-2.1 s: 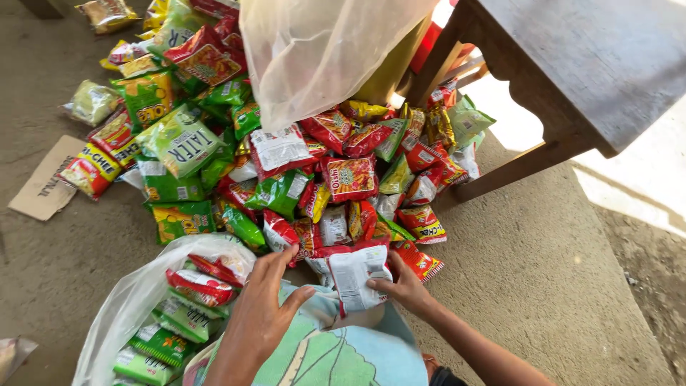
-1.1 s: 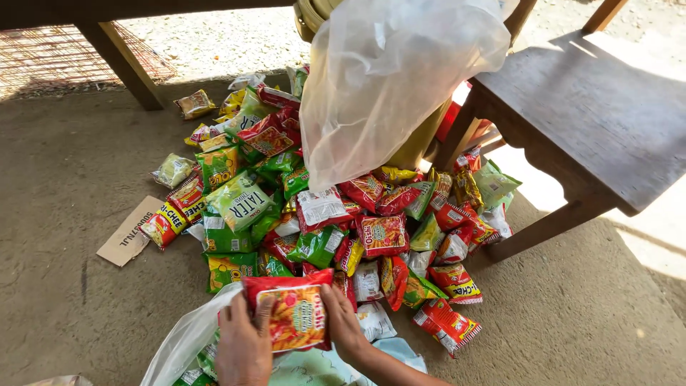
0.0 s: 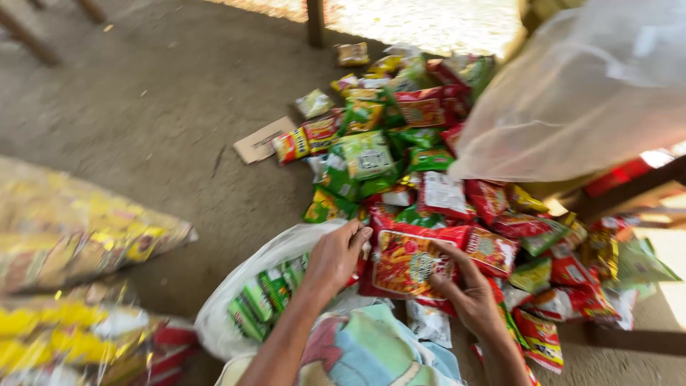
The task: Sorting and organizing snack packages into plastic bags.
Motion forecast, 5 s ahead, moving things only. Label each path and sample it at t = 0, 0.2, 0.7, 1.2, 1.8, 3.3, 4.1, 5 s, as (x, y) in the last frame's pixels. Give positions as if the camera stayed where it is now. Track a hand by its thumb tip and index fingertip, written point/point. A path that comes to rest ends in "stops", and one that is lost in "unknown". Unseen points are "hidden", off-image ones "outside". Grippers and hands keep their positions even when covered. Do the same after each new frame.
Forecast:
red Oishi prawn cracker packet: (414, 263) (390, 260) (318, 276) (311, 268) (320, 278) stops
small white snack packet: (430, 322) (430, 322) (430, 322) (430, 322) (430, 322) (523, 309) (545, 290) (545, 290)
red Ri-Chee packet with striped edge: (528, 373) (528, 373) (528, 373) (528, 373) (528, 373) (528, 373) (517, 360) (577, 373)
left hand: (365, 229)/(360, 226) (307, 227)/(306, 226) (289, 280)/(291, 268) (307, 303)/(312, 272) (302, 294)/(301, 273) (418, 289)/(423, 283) (425, 296)/(430, 290) (437, 298)/(442, 291)
right hand: (435, 279)/(443, 243) (408, 276)/(406, 244) (320, 292)/(304, 270) (316, 274)/(305, 255) (448, 303)/(446, 295) (516, 319)/(541, 306) (521, 375)/(517, 374) (493, 304)/(513, 299)

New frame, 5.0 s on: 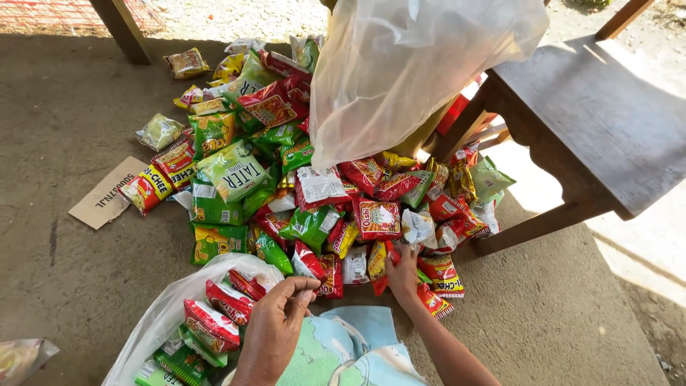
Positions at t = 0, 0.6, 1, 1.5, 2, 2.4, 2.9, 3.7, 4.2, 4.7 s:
orange Spicy Seafood Curls packet: (381, 265) (363, 281) (327, 324) (320, 299) (318, 312) (327, 286) (324, 282) (366, 264) (364, 258) (364, 258)
left hand: (311, 292)/(316, 281) (320, 297)/(315, 277) (315, 314)/(298, 286) (298, 279)/(288, 278) (295, 267)/(288, 272) (292, 276)/(288, 272) (292, 269)/(286, 273) (288, 276)/(289, 273) (293, 275)/(295, 271) (318, 269)/(308, 253)
right hand: (387, 258)/(400, 246) (400, 277)/(403, 267) (361, 307)/(354, 288) (360, 309)/(346, 278) (337, 330)/(331, 307) (347, 313)/(342, 296) (334, 324)/(332, 298) (388, 262)/(405, 246) (392, 238)/(375, 199) (376, 246)/(379, 208)

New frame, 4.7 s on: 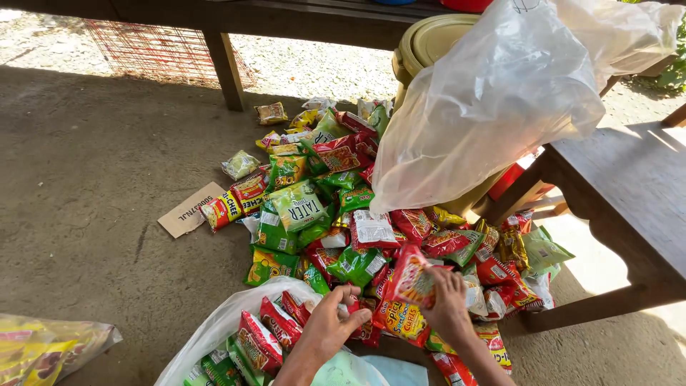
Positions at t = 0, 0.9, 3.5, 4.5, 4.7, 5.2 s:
red Oishi prawn cracker packet: (413, 277) (295, 312) hidden (266, 347) stops
red Oishi prawn cracker packet: (354, 311) (354, 311) (354, 311) (354, 311) (361, 311) (382, 305)
left hand: (366, 313)/(357, 296) (304, 320)/(288, 284) (272, 307)/(275, 282) (350, 269)/(348, 260) (346, 265)/(346, 256) (368, 271)/(367, 264)
right hand: (421, 304)/(428, 266) (334, 331)/(362, 261) (367, 355)/(365, 346) (424, 326)/(423, 322) (372, 318)/(383, 300) (400, 316)/(403, 301)

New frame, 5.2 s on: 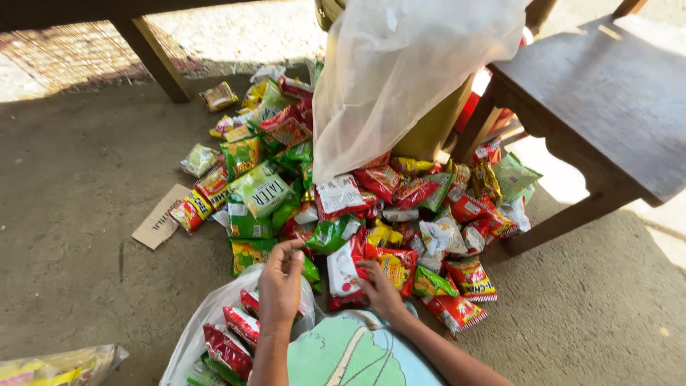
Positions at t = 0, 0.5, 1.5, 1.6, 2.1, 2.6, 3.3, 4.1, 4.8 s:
red Oishi prawn cracker packet: (347, 271) (340, 243) (340, 274) (343, 276) (343, 274) (345, 277) (360, 260) outside outside
left hand: (301, 254)/(301, 245) (292, 238)/(315, 229) (342, 268)/(316, 236) (347, 271)/(325, 238) (342, 277)/(324, 232) (336, 269)/(326, 233) (345, 283)/(333, 247) (188, 380)/(190, 369) outside/(194, 378)
right hand: (359, 281)/(360, 266) (376, 263)/(371, 238) (401, 273)/(400, 229) (395, 278)/(386, 237) (375, 280)/(366, 232) (381, 273)/(368, 248) (411, 218)/(407, 222) (195, 368)/(168, 349) outside/(202, 384)

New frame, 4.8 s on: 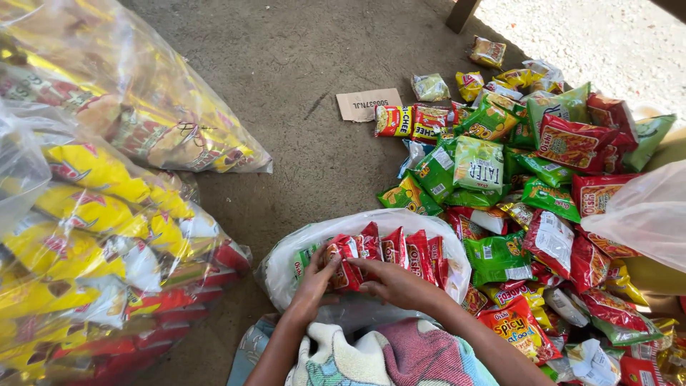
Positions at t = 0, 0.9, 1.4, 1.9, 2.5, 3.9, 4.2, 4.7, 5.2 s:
red Oishi prawn cracker packet: (343, 263) (358, 260) stops
red Oishi prawn cracker packet: (550, 241) (550, 241) (550, 241) (550, 241) (550, 241) (603, 288) (568, 333) (558, 300) (556, 297)
left hand: (337, 257)/(326, 244) (351, 255)/(329, 239) (334, 254)/(315, 240) (348, 248)/(350, 229) (492, 272)/(482, 246) (528, 282)/(518, 277) (556, 283)/(532, 276) (540, 287)/(520, 259) (515, 275)/(507, 277)
right hand: (361, 290)/(348, 262) (443, 325)/(429, 316) (428, 321)/(413, 311) (469, 373)/(464, 360) (560, 285)/(541, 282) (590, 319)/(592, 309) (601, 326)/(583, 315) (578, 332)/(605, 298) (560, 330)/(585, 295)

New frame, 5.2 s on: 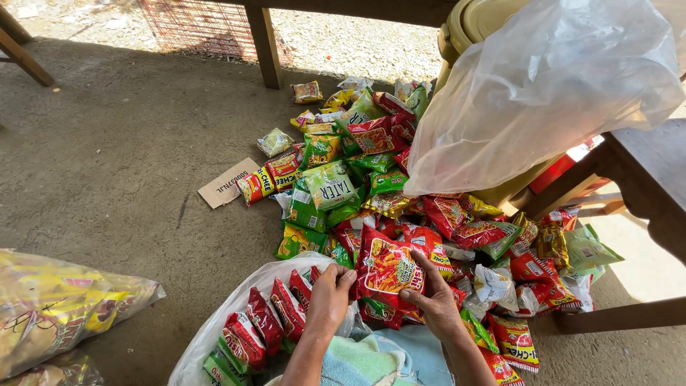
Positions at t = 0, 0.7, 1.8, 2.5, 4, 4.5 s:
red Oishi prawn cracker packet: (390, 269) (380, 257) (217, 360) (208, 361) hidden hidden
left hand: (353, 272)/(354, 276) (243, 288)/(240, 276) outside/(183, 380) outside/(170, 376) (340, 279)/(335, 265) unknown
right hand: (404, 293)/(413, 253) (399, 283)/(403, 243) (212, 366)/(207, 346) (324, 298)/(322, 290) outside outside/(464, 379)

